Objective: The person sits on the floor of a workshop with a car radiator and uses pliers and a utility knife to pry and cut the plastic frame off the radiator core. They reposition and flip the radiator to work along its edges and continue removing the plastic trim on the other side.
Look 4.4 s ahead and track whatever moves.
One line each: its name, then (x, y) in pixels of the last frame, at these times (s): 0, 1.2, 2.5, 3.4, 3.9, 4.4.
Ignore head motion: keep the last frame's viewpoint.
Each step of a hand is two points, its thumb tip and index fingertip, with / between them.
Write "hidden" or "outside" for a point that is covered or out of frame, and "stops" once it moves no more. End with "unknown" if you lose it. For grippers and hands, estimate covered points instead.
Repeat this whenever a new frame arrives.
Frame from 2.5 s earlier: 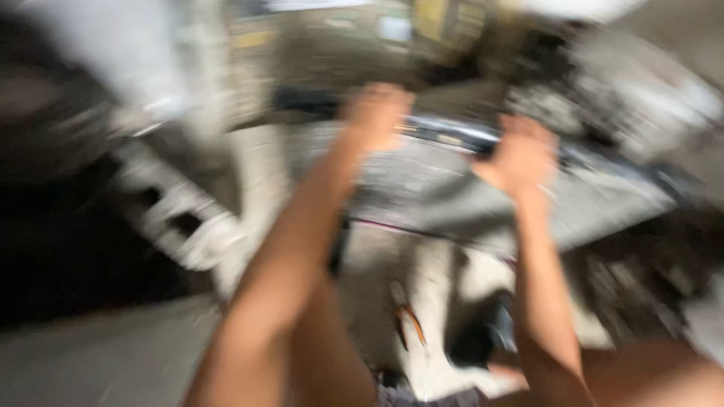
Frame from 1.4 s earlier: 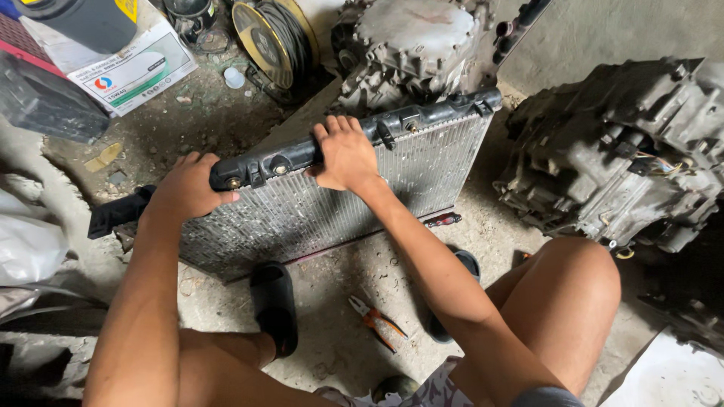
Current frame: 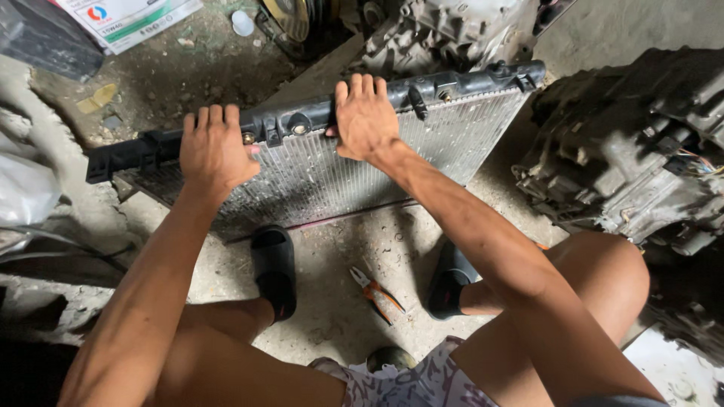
car radiator with black plastic tank: (334, 164) (343, 159) (350, 160) (349, 166) stops
orange-handled pliers: (377, 294) (377, 294) (369, 291) (372, 205) stops
left hand: (256, 151)/(232, 117) (274, 160)/(261, 113) (332, 164)/(307, 127) (337, 160)/(336, 122) (334, 165)/(338, 126) (339, 171)/(337, 126)
right hand: (338, 144)/(352, 94) (338, 148)/(344, 96) (358, 293)/(373, 286) (368, 241)/(363, 214) (363, 231)/(365, 214) (360, 226)/(361, 211)

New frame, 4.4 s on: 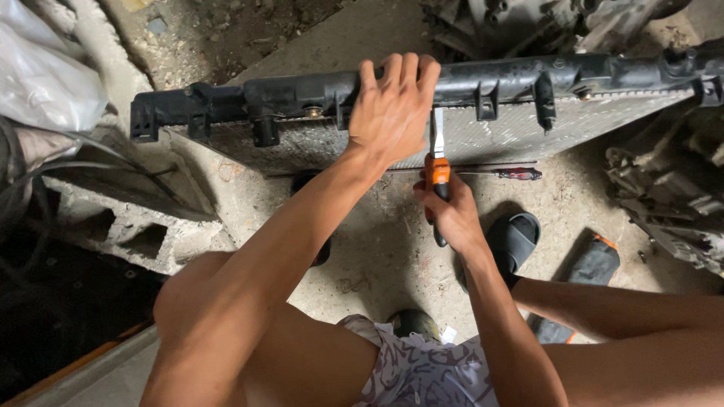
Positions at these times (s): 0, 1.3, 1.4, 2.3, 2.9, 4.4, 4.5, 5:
orange-handled pliers: (438, 171) (439, 175) (439, 182) (421, 266) (422, 268) (412, 267) (412, 264) (417, 269)
left hand: (408, 125)/(421, 67) (411, 110)/(425, 62) (408, 109)/(425, 61) (419, 116)/(422, 53) (401, 43)/(375, 71) (320, 106)/(312, 46) (318, 110)/(310, 50) (311, 109)/(301, 53)
right hand: (420, 193)/(422, 175) (429, 226)/(423, 191) (428, 231)/(422, 194) (421, 287)/(433, 269) (423, 278)/(428, 263) (406, 268)/(409, 263) (405, 268)/(410, 265) (404, 269)/(409, 269)

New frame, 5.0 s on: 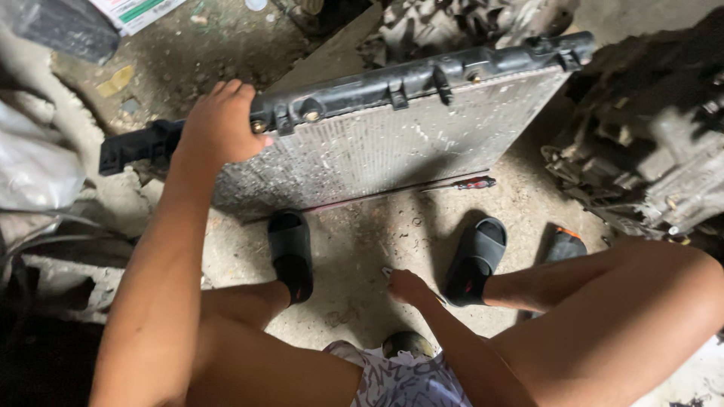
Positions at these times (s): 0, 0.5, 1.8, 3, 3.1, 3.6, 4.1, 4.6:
orange-handled pliers: (396, 280) (410, 284) (413, 288) (403, 290) stops
left hand: (267, 143)/(251, 98) (258, 142)/(242, 102) (252, 141)/(233, 99) (357, 128)/(324, 65) (364, 123)/(330, 63) (339, 127)/(345, 82) (322, 111)/(347, 73) (342, 129)/(344, 73)
right hand: (387, 286)/(393, 285) (384, 287)/(392, 287) (377, 284)/(383, 282) (434, 105)/(461, 40) (434, 103)/(462, 47) (447, 128)/(476, 77) (396, 299)/(414, 272) (385, 276)/(403, 272)

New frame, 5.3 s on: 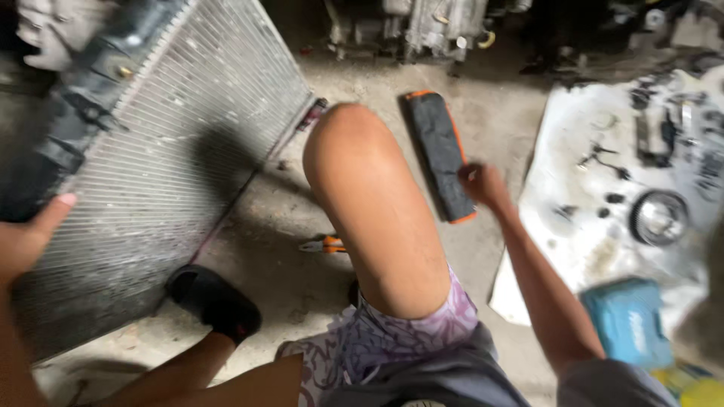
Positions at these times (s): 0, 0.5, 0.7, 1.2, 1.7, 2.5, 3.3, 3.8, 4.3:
car radiator with black plastic tank: (141, 170) (152, 166) (144, 164) (134, 187) (141, 203) (132, 207) (134, 207) (146, 213) (147, 218)
red and black screwdriver: (308, 118) (308, 118) (308, 118) (324, 149) (322, 148) (328, 145) (288, 135) (170, 125) (139, 173)
left hand: (89, 204)/(31, 195) (95, 197)/(22, 180) (101, 205)/(36, 178) (115, 203)/(54, 166) (132, 198)/(54, 148) (134, 190)/(61, 144) (131, 184)/(59, 136) (158, 195)/(106, 159) (155, 199)/(103, 165)
right hand: (459, 164)/(457, 164) (333, 135)/(325, 109) (308, 129)/(293, 100) (323, 141)/(314, 124) (360, 94)/(357, 92) (323, 159)/(331, 140) (335, 130)/(311, 106) (214, 120)/(178, 87) (148, 170)/(141, 142)

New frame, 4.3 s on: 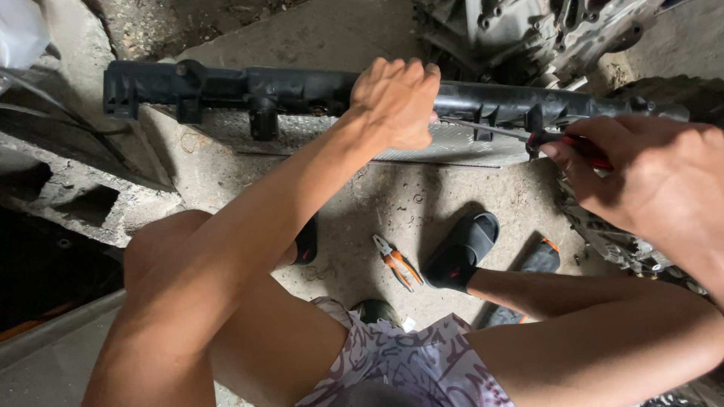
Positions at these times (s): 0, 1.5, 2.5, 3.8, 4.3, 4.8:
red and black screwdriver: (537, 139) (468, 99) (505, 118) (474, 125) (468, 90) (469, 75)
left hand: (417, 123)/(421, 70) (418, 126)/(411, 97) (434, 123)/(416, 84) (452, 136)/(411, 90) (441, 116)/(416, 71) (443, 114)/(419, 65)
right hand: (557, 149)/(575, 134) (475, 101)/(525, 83) (676, 104)/(587, 118) (550, 156)/(520, 167) (569, 13)/(538, 39) outside/(539, 25)

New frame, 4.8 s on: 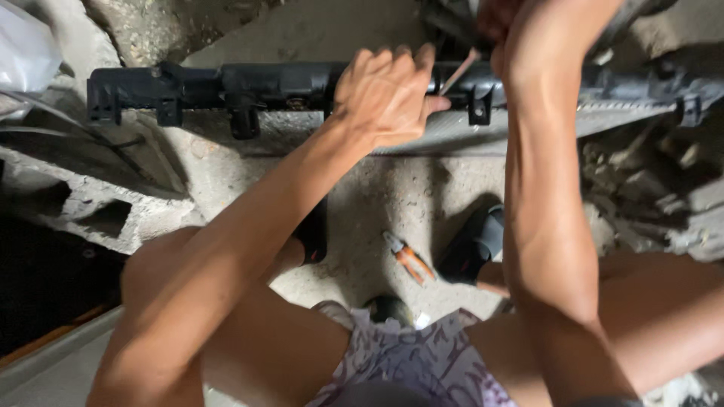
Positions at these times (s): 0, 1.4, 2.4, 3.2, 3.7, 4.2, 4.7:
car radiator with black plastic tank: (402, 115) (395, 119) (392, 115) (389, 115) (386, 117) (384, 115) (379, 114)
red and black screwdriver: (469, 59) (542, 84) (544, 100) (550, 104) (552, 100) (553, 107) (549, 116)
left hand: (446, 103)/(417, 50) (427, 97)/(423, 62) (445, 100)/(435, 59) (445, 106)/(428, 72) (442, 103)/(431, 62) (445, 96)/(435, 48) (445, 98)/(433, 52)
right hand: outside (665, 21)/(607, 56) (562, 105)/(622, 112) (571, 111)/(618, 94) (581, 115)/(630, 99) (579, 124)/(579, 93) (582, 134)/(581, 102)

